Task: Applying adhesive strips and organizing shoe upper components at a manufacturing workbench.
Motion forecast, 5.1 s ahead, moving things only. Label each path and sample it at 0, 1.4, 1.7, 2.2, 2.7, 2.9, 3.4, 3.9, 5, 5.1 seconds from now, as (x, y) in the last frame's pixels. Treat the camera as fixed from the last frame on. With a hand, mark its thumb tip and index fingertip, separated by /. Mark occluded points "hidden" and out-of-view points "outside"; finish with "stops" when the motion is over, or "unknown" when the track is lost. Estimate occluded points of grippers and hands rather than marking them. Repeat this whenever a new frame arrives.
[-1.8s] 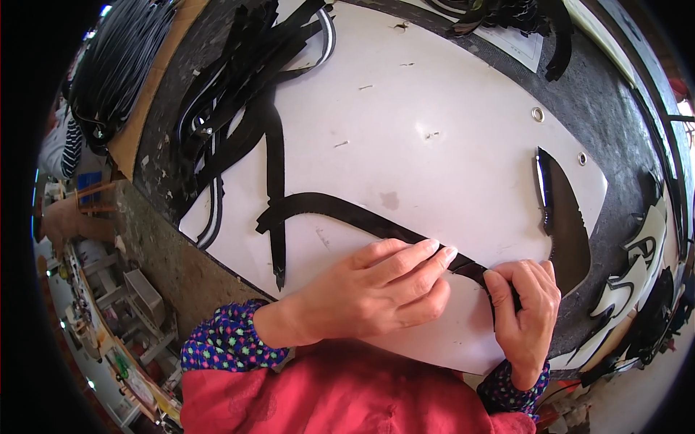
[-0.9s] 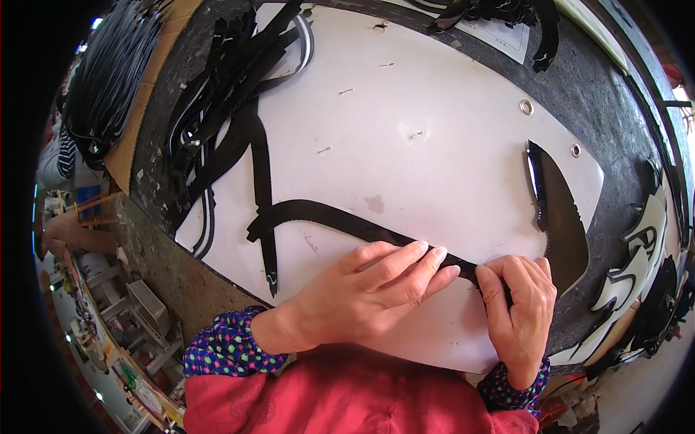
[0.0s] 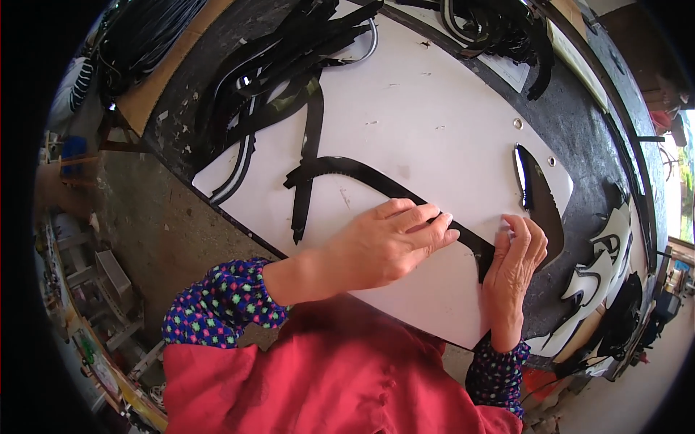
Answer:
glossy black curved shoe upper piece: (479, 247) (504, 241) (495, 257) (470, 235) (461, 234) (482, 254) (476, 228) (463, 238) (453, 250) (453, 250)
left hand: (428, 243)/(445, 229) (454, 277)/(460, 276) (450, 328)/(451, 328) (405, 270)/(409, 268) (404, 258)/(406, 256) (401, 254)/(404, 256) (390, 249)/(396, 254) (412, 260)/(416, 264) (416, 266)/(409, 275) (414, 266)/(408, 275)
right hand: (497, 235)/(507, 214) (542, 222)/(570, 205) (544, 190)/(565, 165) (438, 267)/(458, 219) (466, 239)/(461, 218) (483, 205)/(484, 181) (475, 149)/(474, 120) (456, 271)/(465, 242) (456, 276)/(459, 251) (456, 277)/(459, 251)

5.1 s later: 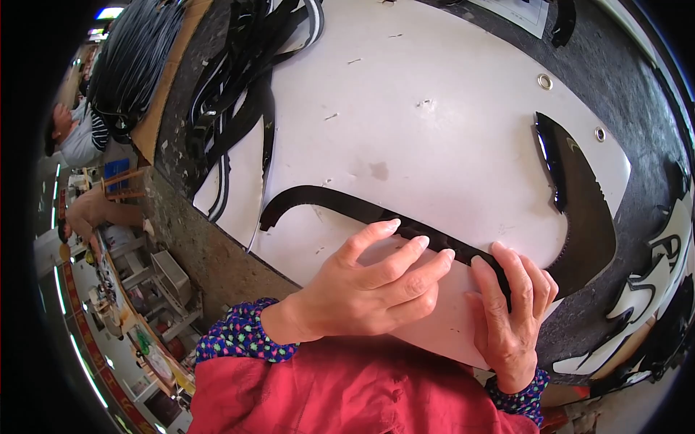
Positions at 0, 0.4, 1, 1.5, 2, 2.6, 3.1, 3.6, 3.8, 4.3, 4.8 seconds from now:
glossy black curved shoe upper piece: (478, 255) (478, 255) (477, 255) (478, 255) (479, 254) (475, 240) (476, 240) (485, 246) (494, 258) (481, 244) (480, 241)
left hand: (419, 280)/(409, 291) (420, 278)/(410, 290) (421, 280)/(414, 287) (417, 281)/(414, 287) (422, 278)/(422, 283) (431, 288)/(430, 281) stops
right hand: (475, 291)/(477, 262) (474, 292)/(477, 262) (474, 294)/(479, 264) (474, 294)/(479, 264) (495, 283)/(492, 251) (493, 274)/(479, 244) (487, 260)/(478, 243) (501, 239)/(493, 237) (519, 244)/(520, 233) (497, 265)/(485, 242) (489, 264)/(483, 248)

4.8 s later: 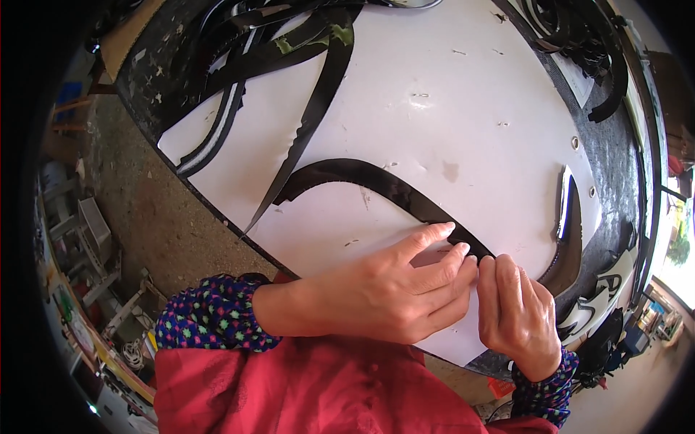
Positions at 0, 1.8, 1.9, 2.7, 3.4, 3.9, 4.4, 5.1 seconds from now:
glossy black curved shoe upper piece: (482, 252) (498, 281) (495, 280) (496, 286) (480, 329) (479, 329) (481, 325) (472, 333)
left hand: (450, 290)/(449, 281) (430, 271)/(425, 285) (425, 270)/(421, 284) (446, 279)/(452, 249) (423, 362)/(422, 341) (422, 358)/(430, 343) (417, 360)/(430, 348) (426, 369)/(425, 343)
right hand: (495, 274)/(495, 260) (486, 298)/(500, 296) (485, 297)/(498, 295) (486, 309)/(505, 309) (441, 343)/(463, 345) (436, 349)/(450, 345) (435, 340)/(445, 359) (436, 346)/(421, 334)

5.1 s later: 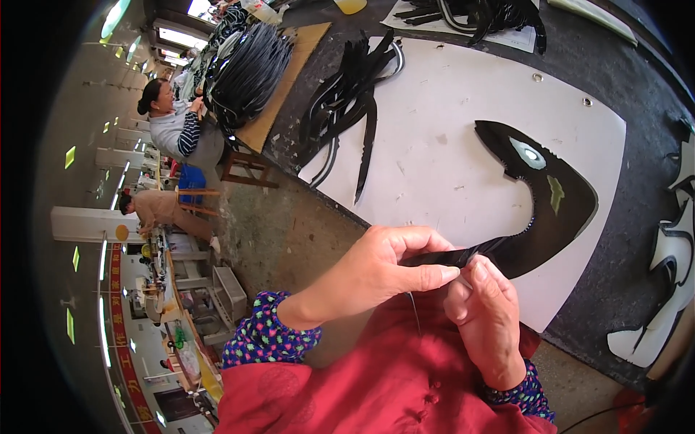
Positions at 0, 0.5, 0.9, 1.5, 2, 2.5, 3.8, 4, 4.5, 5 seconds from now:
glossy black curved shoe upper piece: (504, 250) (499, 248) (497, 250) (506, 246) (502, 217) (494, 223) (452, 224) (444, 226) (453, 227) (429, 229)
left hand: (452, 273)/(458, 260) (447, 267)/(451, 265) (444, 270)/(454, 268) (453, 265)/(458, 263) (455, 231)/(457, 245) (448, 240)/(455, 246) (398, 241)/(401, 227) (390, 238)/(392, 226) (403, 228)/(409, 225) (379, 189)/(373, 168)
right hand: (473, 268)/(459, 259) (467, 260)/(475, 278) unknown

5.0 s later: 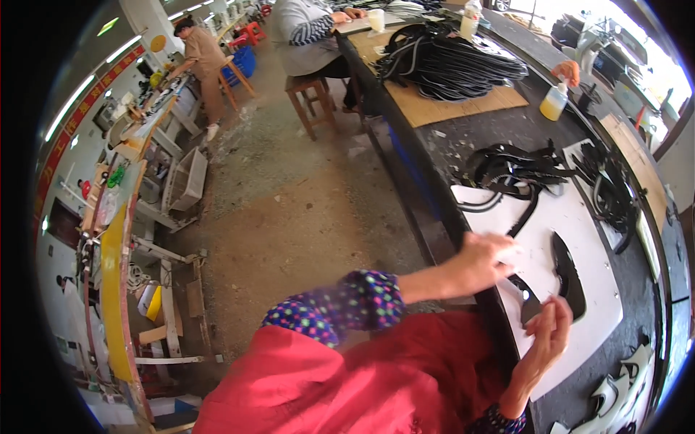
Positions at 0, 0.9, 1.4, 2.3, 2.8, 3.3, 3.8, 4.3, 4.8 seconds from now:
glossy black curved shoe upper piece: (531, 307) (570, 294) (563, 290) (514, 314) (504, 292) (486, 303) (489, 301) (497, 299) (498, 298)
left hand: (512, 258)/(518, 242) (524, 226)/(525, 241) (485, 251)/(482, 267) (499, 296)/(502, 290) (493, 275)/(499, 271) (478, 279)/(481, 273) (481, 282)/(485, 276) (489, 293)/(493, 282) (493, 299)/(496, 283)
right hand: (553, 305)/(553, 297) (420, 223)/(427, 217) (517, 273)/(521, 266) (510, 300)/(514, 297) (505, 283)/(497, 285) (489, 287)/(481, 286) (496, 283)/(493, 281) (505, 288)/(500, 291) (508, 285)/(503, 299)

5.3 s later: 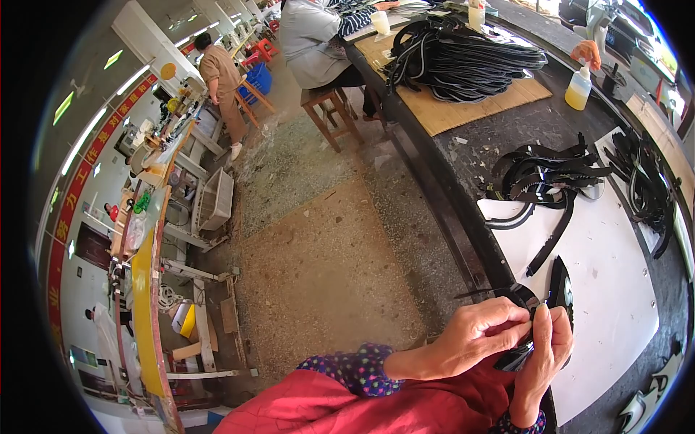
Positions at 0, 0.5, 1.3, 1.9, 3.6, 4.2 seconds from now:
glossy black curved shoe upper piece: (528, 334) (529, 324) (522, 321) (525, 319) (540, 342) (531, 356)
left hand: (523, 334)/(526, 316) (516, 312)/(521, 305) (522, 320)/(524, 305) (524, 312)/(526, 300) (538, 323)/(544, 312) (538, 336)/(538, 326)
right hand: (543, 305)/(533, 331) (551, 313)/(555, 305) (534, 309)/(535, 309) (535, 311)/(542, 304) (569, 332)/(568, 316) (547, 340)/(564, 334)

